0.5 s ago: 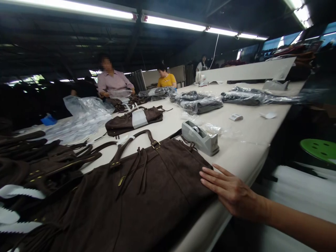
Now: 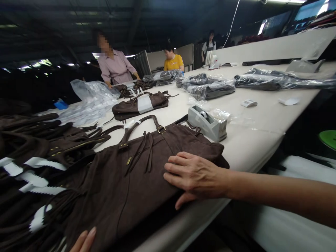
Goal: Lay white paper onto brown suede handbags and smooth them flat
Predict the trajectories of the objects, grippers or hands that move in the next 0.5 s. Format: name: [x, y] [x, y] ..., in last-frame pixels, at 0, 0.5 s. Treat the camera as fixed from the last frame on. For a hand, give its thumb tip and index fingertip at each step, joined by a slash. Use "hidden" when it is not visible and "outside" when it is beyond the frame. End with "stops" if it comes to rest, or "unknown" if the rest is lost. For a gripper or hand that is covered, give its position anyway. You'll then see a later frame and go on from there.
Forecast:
right hand: [173, 205]/[171, 181] [170, 196]/[158, 187]

